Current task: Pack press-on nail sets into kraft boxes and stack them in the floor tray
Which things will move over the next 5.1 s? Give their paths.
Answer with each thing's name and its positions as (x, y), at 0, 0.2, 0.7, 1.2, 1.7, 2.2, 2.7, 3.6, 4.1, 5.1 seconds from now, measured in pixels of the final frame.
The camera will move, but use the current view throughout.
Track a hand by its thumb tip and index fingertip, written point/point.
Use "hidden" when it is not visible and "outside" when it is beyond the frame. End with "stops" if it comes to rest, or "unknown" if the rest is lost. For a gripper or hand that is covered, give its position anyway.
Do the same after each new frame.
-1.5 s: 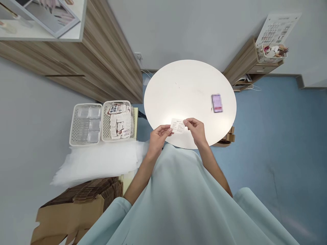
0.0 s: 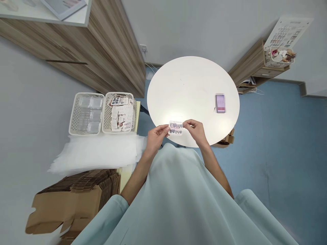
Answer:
press-on nail card: (176, 128) (177, 127) (177, 125) (178, 126) (177, 127) (182, 125) (178, 126) (163, 124) stops
left hand: (171, 127)/(170, 126) (173, 126)/(171, 126) (171, 122)/(171, 128) (173, 121)/(172, 119) (175, 122)/(179, 118) (183, 124)/(179, 119) (176, 128)/(173, 125) (147, 128)/(149, 126) (92, 124)/(87, 119) unknown
right hand: (183, 123)/(183, 126) (184, 121)/(184, 124) (184, 121)/(184, 125) (184, 131)/(184, 131) (181, 132)/(181, 133) (189, 130)/(188, 132) (183, 129)/(182, 131) (162, 126)/(163, 129) (125, 123)/(128, 126) (128, 128)/(129, 130)

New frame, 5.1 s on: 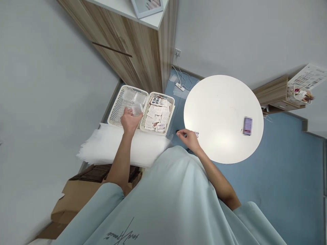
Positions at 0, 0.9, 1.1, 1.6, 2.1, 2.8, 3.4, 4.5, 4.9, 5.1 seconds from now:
press-on nail card: (196, 134) (196, 134) (196, 134) (196, 134) (196, 134) (196, 132) (218, 132) (223, 149) (223, 151) (224, 152)
clear hinged plastic case: hidden (223, 140) (225, 142) (224, 141) (208, 139) (187, 138) (201, 137) (219, 140) (221, 143) (222, 144)
right hand: (178, 133)/(177, 134) (231, 144)/(228, 138) (234, 147)/(230, 141) (239, 141)/(232, 141) (220, 133)/(214, 133) (196, 136)/(197, 129) (219, 133)/(219, 131) (224, 146)/(220, 144) (236, 134)/(227, 135) (238, 134)/(229, 136)

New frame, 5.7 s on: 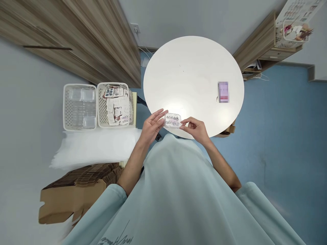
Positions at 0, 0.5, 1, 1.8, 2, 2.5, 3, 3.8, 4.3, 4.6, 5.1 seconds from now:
press-on nail card: (173, 120) (172, 119) (165, 118) (164, 118) (163, 118) (162, 118) (162, 118) (162, 118) hidden hidden hidden
clear hinged plastic case: (173, 120) (172, 119) (165, 118) (164, 118) (163, 118) (162, 118) (162, 118) (162, 118) hidden hidden hidden
white foam wrapping sheet: hidden hidden hidden hidden hidden (84, 148) (80, 150) (63, 159) (126, 117) (177, 114) (191, 111)
left hand: (164, 118)/(164, 109) (166, 119)/(163, 108) (162, 123)/(159, 117) (161, 122)/(160, 120) (159, 122)/(158, 120) (117, 142)/(116, 140) (112, 146)/(112, 144) (99, 154)/(102, 153) (142, 127)/(127, 119) (170, 114)/(167, 107) (177, 111)/(178, 108)
right hand: (179, 127)/(181, 124) (178, 126)/(178, 130) (169, 124)/(171, 126) (168, 122)/(168, 126) (166, 123)/(168, 127) (139, 130)/(143, 132) (123, 139)/(125, 140) (86, 145)/(98, 143) (156, 114)/(162, 117) (193, 111)/(195, 116) (200, 117)/(199, 120)

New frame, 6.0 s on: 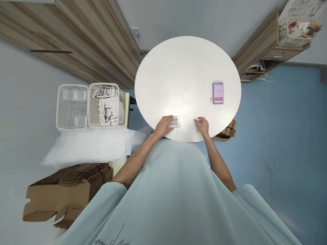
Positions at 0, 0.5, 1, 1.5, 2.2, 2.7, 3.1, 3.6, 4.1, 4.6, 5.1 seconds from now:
white foam wrapping sheet: (183, 112) (186, 112) (184, 113) (177, 110) (177, 111) (176, 112) (177, 113) (176, 111) (175, 108) (176, 107) (176, 113)
left hand: (172, 127)/(174, 117) (174, 127)/(179, 118) (177, 127)/(179, 117) (171, 117)/(172, 122) (170, 123)/(171, 123) (176, 127)/(179, 121) (174, 133)/(179, 122) (175, 128)/(178, 121) (173, 119)/(171, 114) (173, 117)/(177, 111) (178, 126)/(177, 117)
right hand: (195, 119)/(197, 119) (195, 125)/(195, 125) (189, 122)/(189, 121) (172, 124)/(170, 123) (181, 123)/(182, 123) (180, 123)/(182, 124) (182, 124)/(185, 124) (186, 126)/(182, 121) (182, 118)/(182, 117) (180, 119)/(179, 113) (181, 127)/(179, 119)

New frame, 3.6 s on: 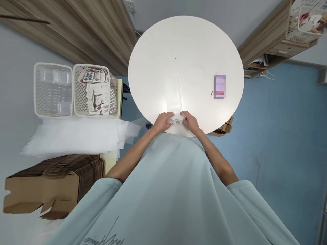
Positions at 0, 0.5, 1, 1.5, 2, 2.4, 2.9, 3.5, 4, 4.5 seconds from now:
left hand: (171, 122)/(175, 115) (170, 112)/(168, 107) (170, 110)/(174, 104) (175, 120)/(174, 110) (171, 113)/(170, 114) (170, 109)/(166, 104) (172, 114)/(175, 107) (170, 113)/(170, 114) (171, 108)/(169, 110) (167, 112)/(163, 108)
right hand: (183, 120)/(179, 115) (180, 111)/(180, 110) (178, 112)/(177, 106) (179, 121)/(176, 113) (179, 111)/(178, 111) (178, 107)/(180, 108) (177, 117)/(174, 109) (178, 113)/(179, 110) (179, 106)/(179, 101) (174, 115)/(173, 112)

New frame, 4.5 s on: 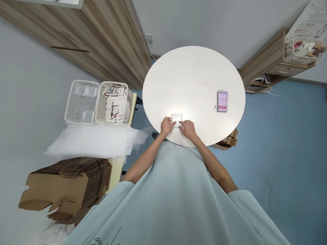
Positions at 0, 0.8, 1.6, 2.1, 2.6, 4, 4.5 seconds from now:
white foam wrapping sheet: (177, 120) (160, 123) stops
kraft cardboard box blank: (55, 193) (55, 193) (55, 193) (57, 193) (51, 198) (186, 119) (186, 119)
left hand: (174, 122)/(170, 118) (156, 125)/(155, 121) (82, 186)/(82, 181) (81, 191)/(89, 184) (53, 206)/(64, 197) (185, 135)/(194, 133) (182, 137)/(186, 130)
right hand: (180, 126)/(179, 122) (160, 133)/(160, 125) (104, 170)/(105, 162) (84, 194)/(81, 189) (92, 193)/(93, 188) (205, 130)/(206, 130) (205, 129)/(205, 126)

